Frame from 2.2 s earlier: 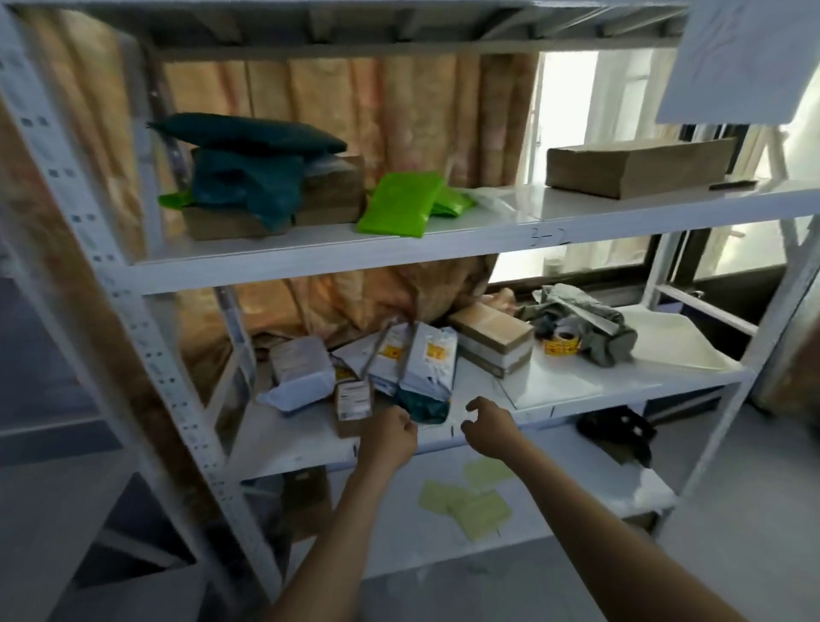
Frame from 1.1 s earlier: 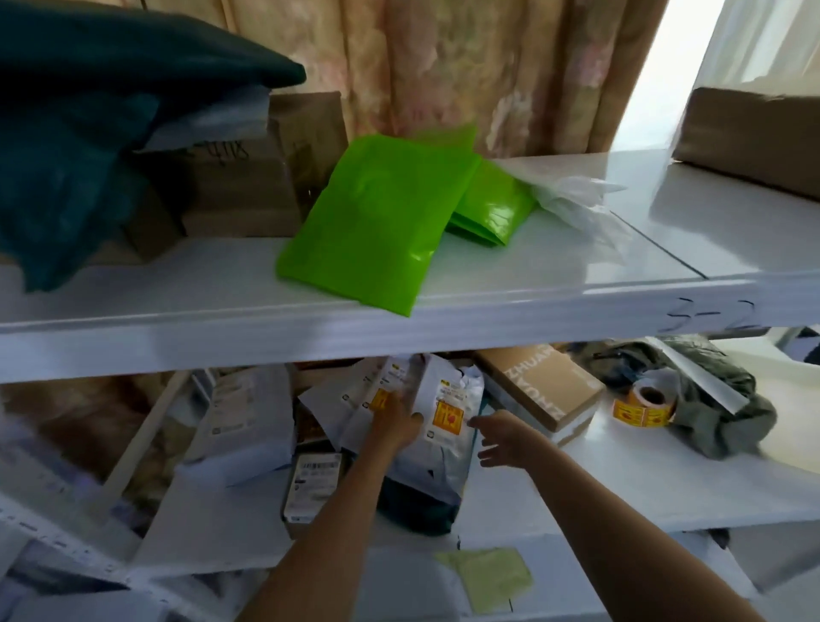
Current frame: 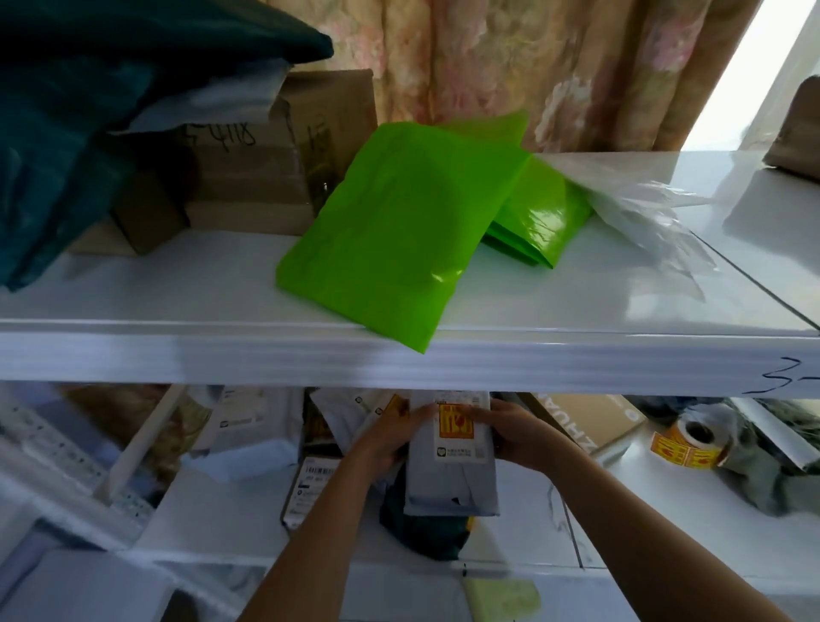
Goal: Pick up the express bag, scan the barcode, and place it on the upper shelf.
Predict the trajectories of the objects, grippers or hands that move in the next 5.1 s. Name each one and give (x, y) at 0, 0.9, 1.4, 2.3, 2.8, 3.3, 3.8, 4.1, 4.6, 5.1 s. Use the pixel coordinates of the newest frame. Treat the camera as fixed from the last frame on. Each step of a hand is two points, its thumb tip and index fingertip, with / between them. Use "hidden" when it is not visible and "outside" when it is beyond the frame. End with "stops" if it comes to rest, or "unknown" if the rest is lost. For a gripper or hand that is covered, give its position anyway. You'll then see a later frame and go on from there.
wide grey express bag with yellow sticker: (451, 449) outside hidden hidden hidden hidden hidden hidden hidden hidden
left hand: (440, 410)/(438, 406) outside unknown
right hand: (461, 412)/(454, 411) outside unknown

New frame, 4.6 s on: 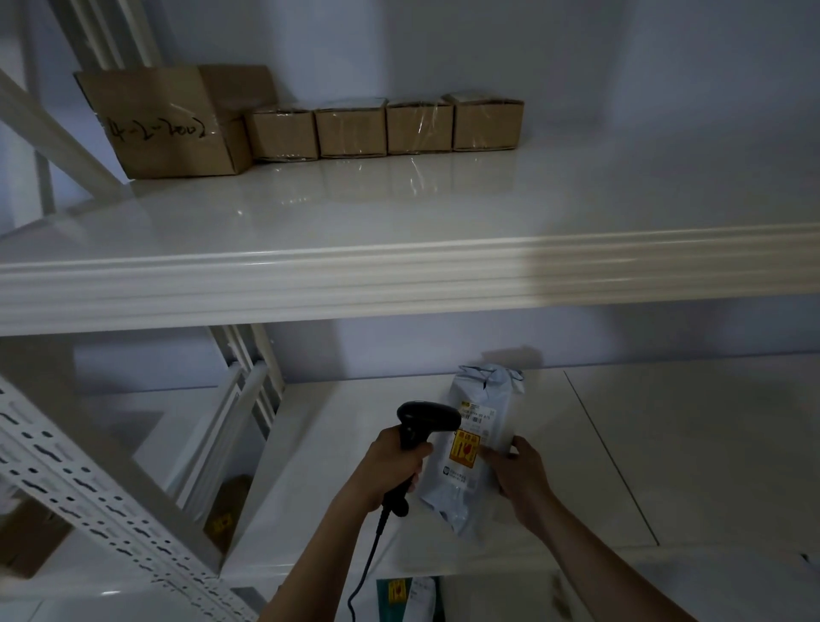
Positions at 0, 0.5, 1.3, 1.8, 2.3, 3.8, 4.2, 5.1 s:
wide grey express bag with yellow sticker: (470, 446) (470, 444) (490, 447) (530, 425) (574, 414) outside (733, 133) (610, 113)
black handheld barcode scanner: (414, 441) (415, 437) (358, 471) (372, 477) (372, 477) hidden hidden hidden
left hand: (426, 449)/(426, 453) (426, 446)/(424, 451) (364, 475)/(352, 485) (474, 450)/(476, 382) (560, 441)/(560, 391) outside (692, 171)/(684, 130) (577, 129)/(579, 103)
right hand: (479, 447)/(490, 437) (480, 446)/(491, 436) (510, 423)/(501, 435) (544, 398)/(540, 416) (605, 402)/(593, 404) outside (770, 178)/(745, 135) (636, 132)/(618, 108)

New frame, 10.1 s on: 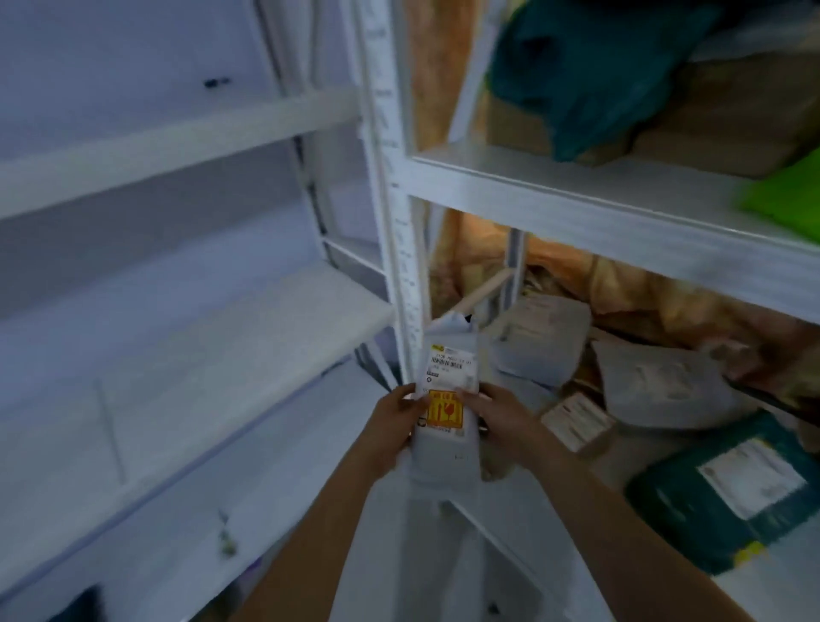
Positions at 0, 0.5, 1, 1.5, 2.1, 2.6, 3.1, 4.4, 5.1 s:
narrow grey express bag with yellow sticker: (446, 408) (115, 520) outside outside outside outside outside outside outside
left hand: (431, 395)/(434, 389) (60, 528)/(78, 513) outside outside outside outside outside outside outside
right hand: (453, 388)/(451, 388) (100, 504)/(109, 492) outside outside outside outside outside outside outside

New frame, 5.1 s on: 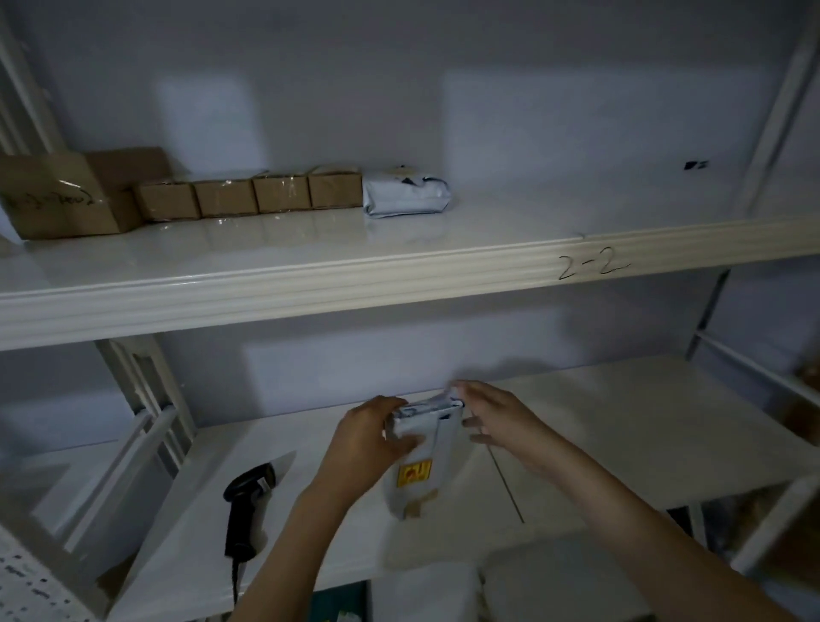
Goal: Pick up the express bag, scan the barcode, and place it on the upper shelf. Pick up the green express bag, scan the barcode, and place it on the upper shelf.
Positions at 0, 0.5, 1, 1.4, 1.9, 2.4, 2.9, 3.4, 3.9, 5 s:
narrow grey express bag with yellow sticker: (423, 451) (513, 381) (687, 123) (574, 189) (497, 186) (466, 184) (460, 183) (463, 189) stops
left hand: (417, 437)/(412, 406) (543, 341)/(525, 291) outside (609, 205)/(622, 154) (496, 198)/(495, 196) (459, 188)/(456, 189) (460, 195)/(457, 191) (561, 180)/(545, 171) outside unknown
right hand: (455, 386)/(449, 383) (568, 352)/(552, 303) outside (661, 192)/(638, 143) (537, 201)/(522, 189) (493, 206)/(479, 174) (497, 196)/(478, 175) (560, 186)/(552, 167) outside unknown

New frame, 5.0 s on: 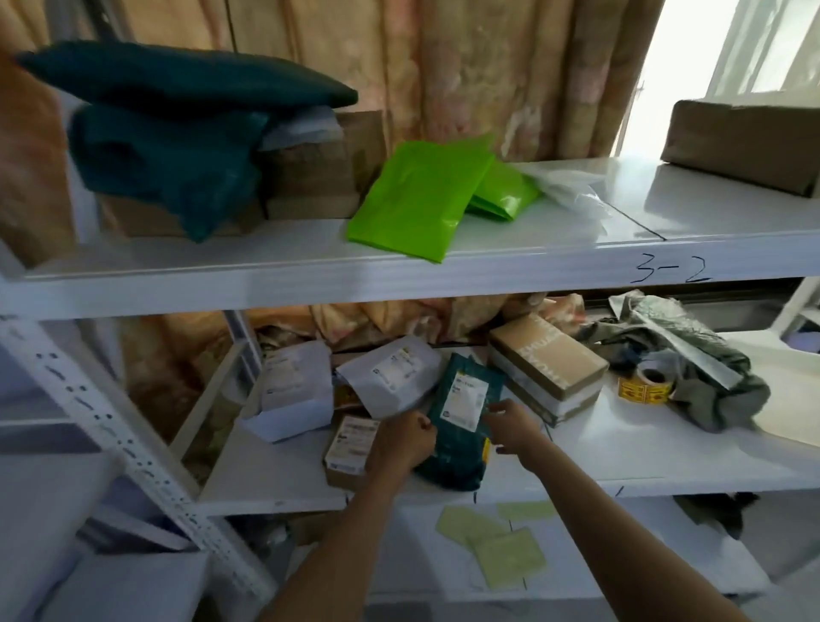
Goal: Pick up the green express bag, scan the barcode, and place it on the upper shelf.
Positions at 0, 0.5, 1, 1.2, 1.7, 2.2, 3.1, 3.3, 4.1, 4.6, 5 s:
dark green express bag with white label: (461, 421) (464, 414) (458, 418) (457, 420) (461, 410) (355, 454) hidden hidden hidden hidden hidden
left hand: (431, 429)/(423, 438) (447, 405)/(436, 402) (450, 400)/(439, 395) (448, 397)/(428, 391) (450, 398)/(448, 397) (339, 441)/(331, 438) unknown
right hand: (486, 417)/(492, 418) (493, 403)/(498, 411) (476, 401)/(478, 404) (475, 400)/(475, 403) (466, 388)/(462, 391) (351, 424)/(348, 416) unknown

